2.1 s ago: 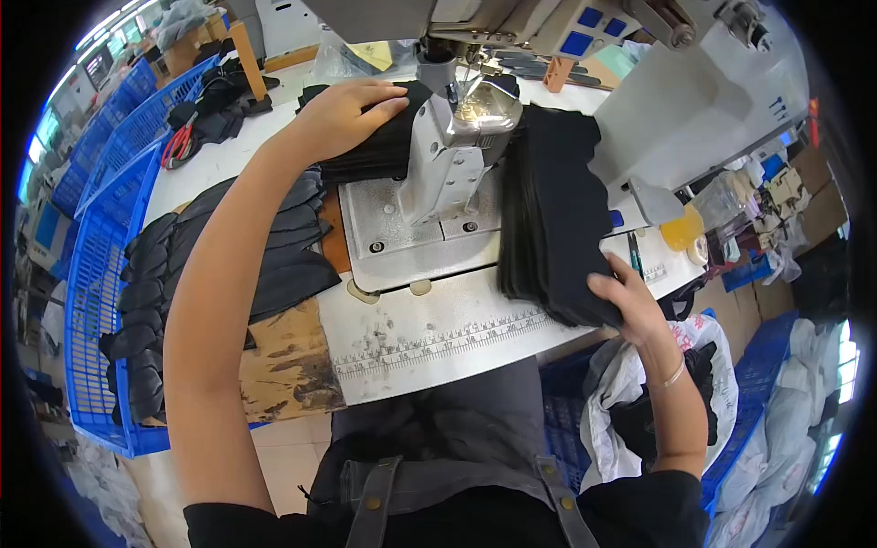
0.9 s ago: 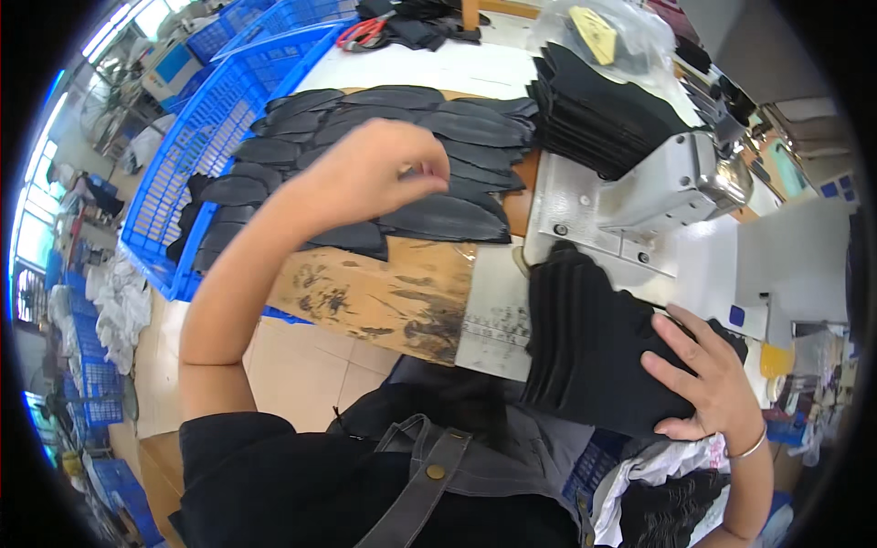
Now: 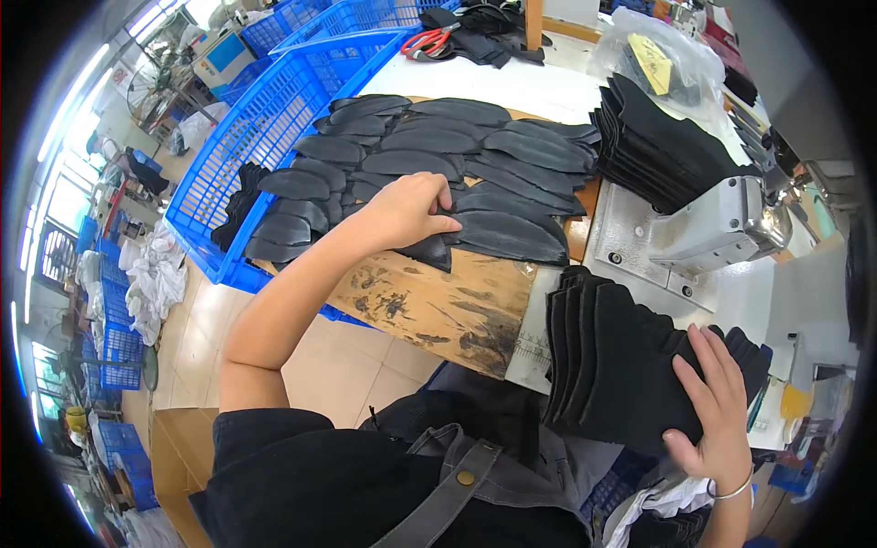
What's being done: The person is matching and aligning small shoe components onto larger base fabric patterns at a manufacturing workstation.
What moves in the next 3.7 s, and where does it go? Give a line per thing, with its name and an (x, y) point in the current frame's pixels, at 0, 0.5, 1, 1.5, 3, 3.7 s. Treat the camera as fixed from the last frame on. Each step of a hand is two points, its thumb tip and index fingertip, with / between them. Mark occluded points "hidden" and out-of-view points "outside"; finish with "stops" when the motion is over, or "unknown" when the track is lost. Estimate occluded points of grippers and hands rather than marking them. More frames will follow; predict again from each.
small dark oval piece: (507, 236) (507, 233) (509, 230) (539, 204) (662, 409) (661, 417)
left hand: (455, 230)/(439, 209) (453, 225)/(436, 213) (520, 215)/(500, 215) (550, 192)/(537, 203) (643, 429)/(619, 386) (643, 432)/(624, 390)
right hand: (665, 431)/(678, 362) (654, 429)/(669, 354) (650, 346)/(655, 309) (529, 219)/(553, 187) (679, 443)/(702, 425) (683, 446)/(704, 426)

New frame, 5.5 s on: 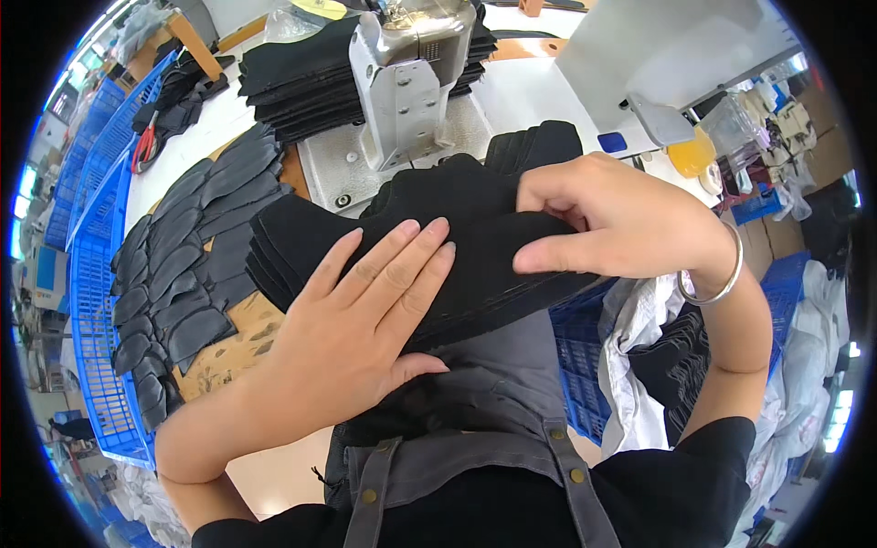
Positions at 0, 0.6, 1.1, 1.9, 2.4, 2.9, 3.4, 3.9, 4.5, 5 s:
small dark oval piece: (486, 249) (521, 239) (510, 237) hidden hidden hidden hidden hidden hidden hidden
small dark oval piece: (178, 266) (178, 266) (178, 266) (178, 266) (184, 273) (189, 280) (151, 240) (127, 272) (439, 249) (473, 266)
large black notched fabric panel: (445, 240) (445, 240) (432, 229) (147, 77) (334, 44) (301, 54) stops
left hand: (425, 372)/(445, 252) (479, 377)/(529, 286) (482, 374)/(528, 254) (93, 184)/(100, 115) (328, 73)/(319, 15) (186, 294)/(180, 258) (126, 270)/(133, 281) (98, 295)/(100, 292) (371, 278)/(360, 247) (429, 295)/(399, 275)
right hand: (524, 264)/(547, 226) (547, 247)/(580, 235) (564, 269)/(554, 220) (508, 296)/(463, 226) (502, 293)/(460, 225) (510, 282)/(469, 220) (516, 280)/(468, 219) (514, 282)/(464, 218) (485, 246)/(477, 233) (496, 292)/(511, 253)

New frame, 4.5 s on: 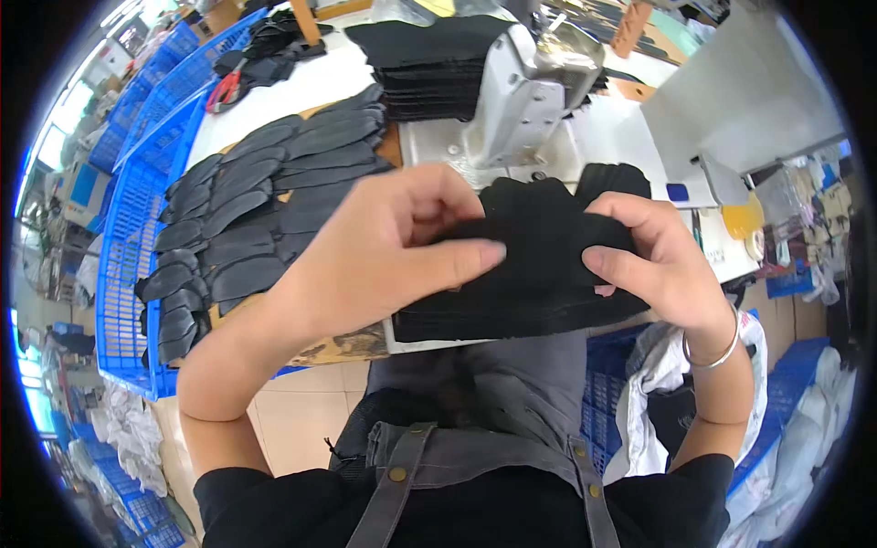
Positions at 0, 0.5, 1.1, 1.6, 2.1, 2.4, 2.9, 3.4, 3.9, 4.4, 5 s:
small dark oval piece: (532, 249) (548, 274) (546, 277) (539, 274) (543, 274) (561, 265) (556, 274) (555, 272) (570, 262) hidden hidden
large black notched fabric panel: (521, 299) (521, 299) (521, 299) (521, 299) (521, 299) (521, 299) (521, 299) (521, 299) (518, 231) (491, 210) (477, 28)
left hand: (482, 257)/(474, 228) (513, 288)/(488, 265) (512, 287)/(487, 260) (492, 289)/(435, 265) (480, 290)/(439, 269) (510, 363)/(561, 253) (504, 365)/(582, 299) (501, 363)/(579, 304) (527, 350)/(560, 230) (378, 252)/(418, 185) (470, 48)/(463, 22)
right hand: (578, 253)/(571, 242) (570, 298)/(588, 267) (566, 299)/(590, 269) (560, 304)/(583, 250) (561, 307)/(589, 253) (557, 283)/(578, 243) (605, 267)/(626, 267) (604, 285)/(623, 270) (614, 291)/(605, 235) (595, 282)/(600, 226) (596, 278)/(579, 232)

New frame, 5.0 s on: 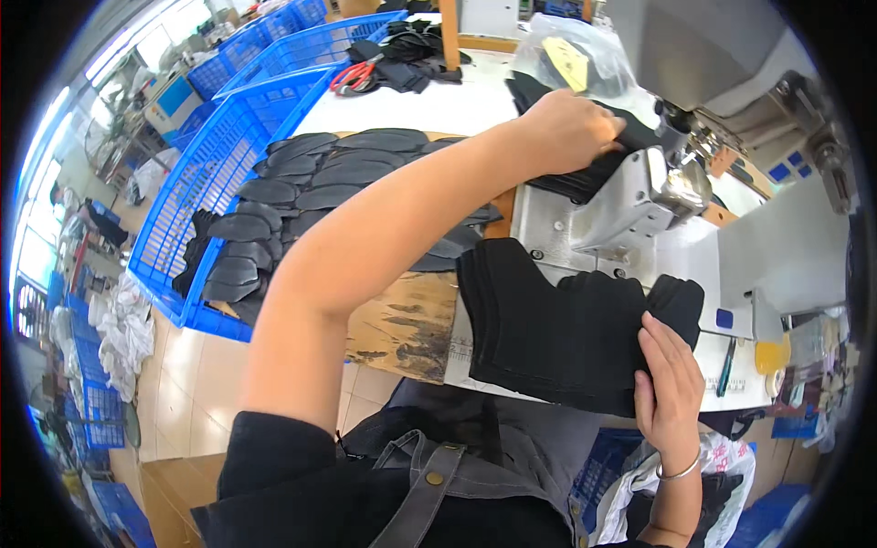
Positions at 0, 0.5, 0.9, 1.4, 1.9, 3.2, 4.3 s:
small dark oval piece: (329, 197) (364, 171) (367, 175) (371, 168) (340, 157) (613, 354) (605, 351)
large black notched fabric panel: (619, 126) (590, 121) stops
left hand: (607, 141)/(607, 113) (369, 208)/(364, 176) (347, 185)/(354, 177) (353, 187)/(357, 179) (326, 131)/(307, 145) (571, 367)/(514, 345) (568, 354)/(533, 333)

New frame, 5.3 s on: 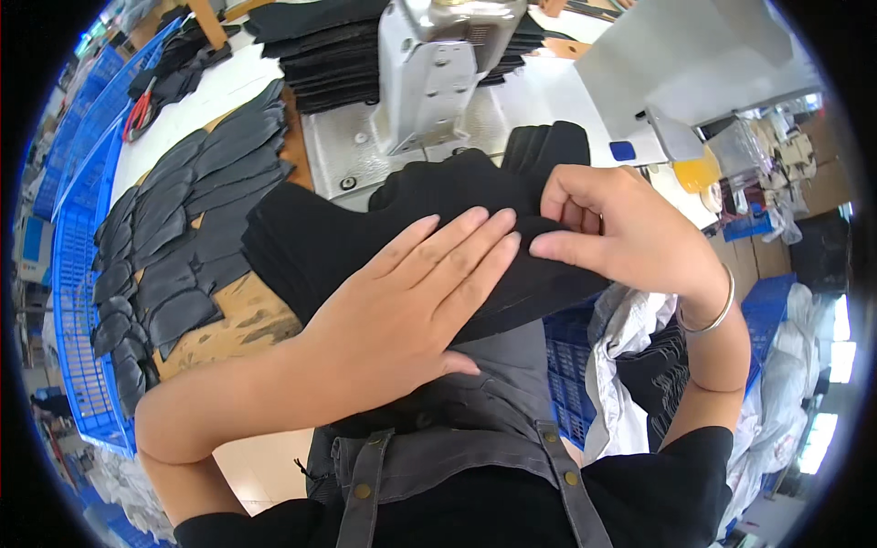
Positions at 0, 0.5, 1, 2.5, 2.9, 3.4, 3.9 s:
small dark oval piece: (504, 247) (521, 239) (521, 237) hidden hidden hidden hidden
small dark oval piece: hidden hidden hidden hidden hidden (158, 238) (170, 202)
large black notched fabric panel: (432, 226) (432, 226) (432, 226) outside (384, 2) (355, 7) (355, 7)
left hand: (459, 376)/(512, 244) (452, 374)/(522, 298) (454, 373)/(515, 297) outside (364, 64)/outside (206, 114)/(197, 98) (190, 203)/(183, 185)
right hand: (537, 250)/(561, 226) (554, 242)/(580, 235) (557, 248)/(570, 213) (546, 249)/(556, 241) (550, 238)/(557, 235) (552, 241)/(557, 234) unknown

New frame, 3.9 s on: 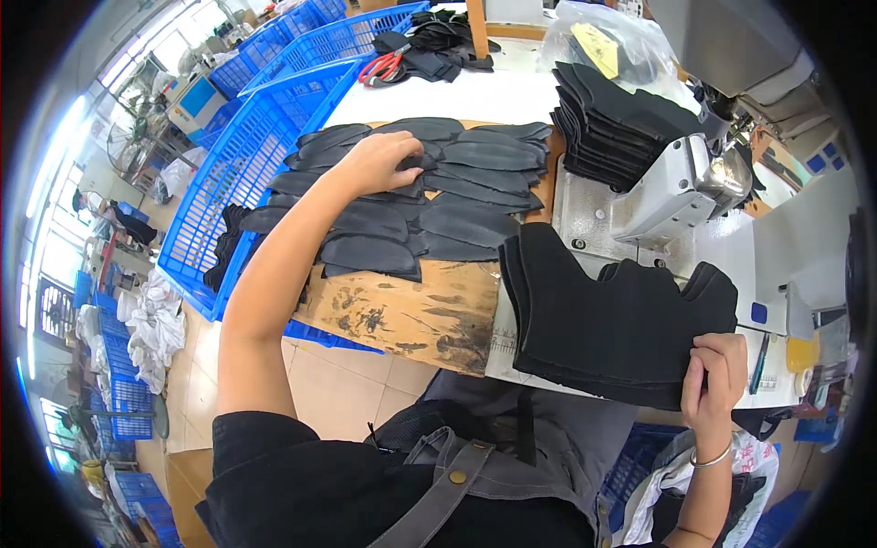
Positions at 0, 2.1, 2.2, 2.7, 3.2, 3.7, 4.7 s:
small dark oval piece: (407, 163) (655, 346) (651, 349) (649, 349) (637, 345) (631, 344) (671, 351)
left hand: (416, 174)/(416, 155) (628, 356)/(580, 321) (623, 362)/(580, 316) (623, 363)/(585, 321) (603, 348)/(572, 316) (594, 353)/(563, 325) (571, 424)/(657, 360)

